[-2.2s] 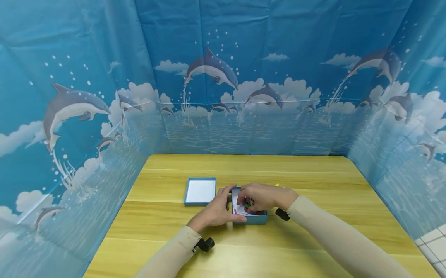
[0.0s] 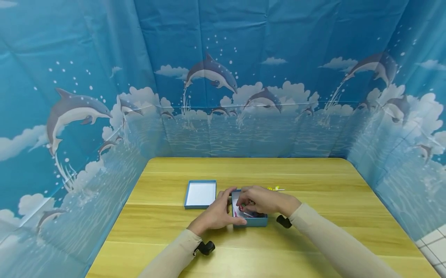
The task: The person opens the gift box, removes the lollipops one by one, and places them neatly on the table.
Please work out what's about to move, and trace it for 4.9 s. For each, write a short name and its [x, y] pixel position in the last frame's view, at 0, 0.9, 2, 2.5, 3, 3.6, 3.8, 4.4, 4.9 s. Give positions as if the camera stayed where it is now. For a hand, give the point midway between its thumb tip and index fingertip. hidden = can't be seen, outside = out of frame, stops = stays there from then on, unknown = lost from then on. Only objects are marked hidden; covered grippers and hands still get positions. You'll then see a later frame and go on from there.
green lollipop: hidden hidden [254, 200] [260, 197] [267, 198] [273, 199] [275, 200] stops
right hand: [247, 209] [246, 206] [255, 201] [263, 200] [269, 200] [277, 200] [280, 201] stops

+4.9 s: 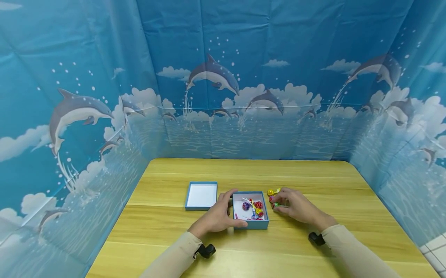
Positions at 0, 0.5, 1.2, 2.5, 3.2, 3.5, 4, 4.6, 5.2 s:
right hand: [280, 206] [279, 205] [280, 204] [260, 200] [250, 206] [249, 209] [250, 211] [250, 212] [245, 208]

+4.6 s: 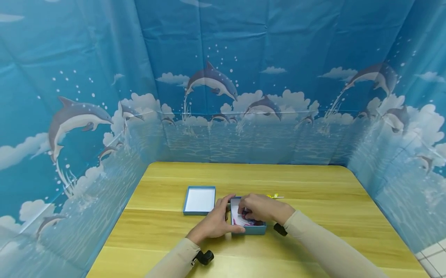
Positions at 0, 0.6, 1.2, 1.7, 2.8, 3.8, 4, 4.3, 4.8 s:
purple lollipop: [245, 212] [239, 210] [241, 208] [248, 208] [263, 207] [274, 210] [274, 211] [275, 214] [275, 216]
right hand: [248, 217] [243, 213] [245, 210] [251, 208] [266, 208] [279, 211] [281, 212] [281, 215] [279, 216]

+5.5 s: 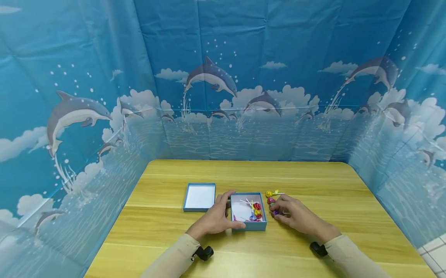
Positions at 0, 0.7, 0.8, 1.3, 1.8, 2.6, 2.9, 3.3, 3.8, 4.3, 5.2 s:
right hand: [279, 214] [279, 212] [280, 212] [279, 210] [272, 208] [258, 213] [252, 216] [249, 217] [245, 224] stops

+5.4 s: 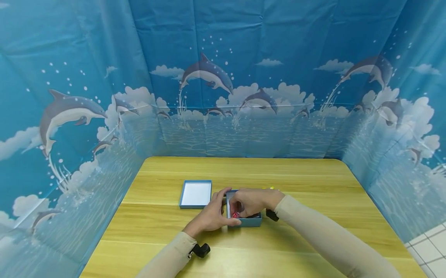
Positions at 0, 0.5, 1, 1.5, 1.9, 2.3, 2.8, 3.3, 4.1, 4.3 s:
pink-red lollipop: [236, 215] [234, 211] [234, 207] [240, 206] [248, 206] [254, 206] [261, 207] [267, 210] [271, 215] [271, 216]
right hand: [242, 218] [241, 212] [240, 210] [247, 209] [253, 208] [261, 207] [267, 209] [274, 211] [277, 215] [277, 216]

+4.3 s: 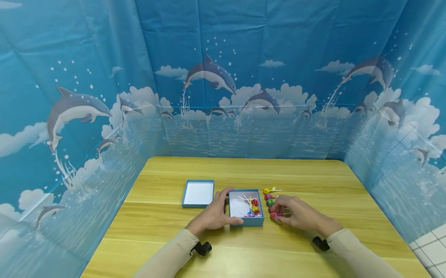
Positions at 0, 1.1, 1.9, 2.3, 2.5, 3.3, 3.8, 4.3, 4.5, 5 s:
right hand: [280, 216] [281, 217] [283, 217] [283, 214] [281, 210] [257, 207] [251, 214] [251, 217] [249, 215] [245, 211]

